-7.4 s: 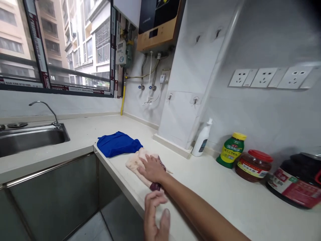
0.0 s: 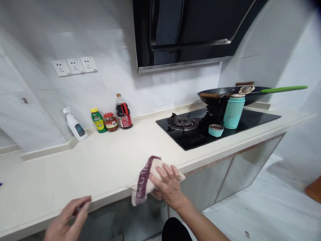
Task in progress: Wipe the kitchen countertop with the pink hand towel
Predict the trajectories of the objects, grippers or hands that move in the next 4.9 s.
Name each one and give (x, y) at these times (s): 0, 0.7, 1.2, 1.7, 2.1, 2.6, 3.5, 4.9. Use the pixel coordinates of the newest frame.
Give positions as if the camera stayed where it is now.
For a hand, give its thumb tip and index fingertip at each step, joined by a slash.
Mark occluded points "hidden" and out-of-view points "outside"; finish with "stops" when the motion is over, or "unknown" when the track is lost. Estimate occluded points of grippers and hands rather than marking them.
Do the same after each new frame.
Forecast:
pink hand towel with purple stripe: (153, 179) (201, 157) (195, 151) (167, 153) (149, 171) (181, 165) (115, 147) (118, 168)
right hand: (151, 185)/(150, 176) (212, 166)/(204, 154) (198, 152)/(197, 142) (154, 154)/(153, 146) (144, 173)/(141, 161) (175, 161)/(172, 151) (109, 150)/(109, 142) (108, 174)/(108, 163)

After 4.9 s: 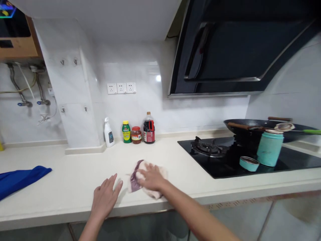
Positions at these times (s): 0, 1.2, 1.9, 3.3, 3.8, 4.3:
pink hand towel with purple stripe: (146, 179) (167, 196) (183, 200) (161, 200) (237, 186) (253, 187)
right hand: (138, 182)/(137, 172) (167, 220)/(156, 194) (184, 208)/(176, 201) (161, 213)/(157, 198) (238, 195)/(232, 183) (250, 187)/(248, 180)

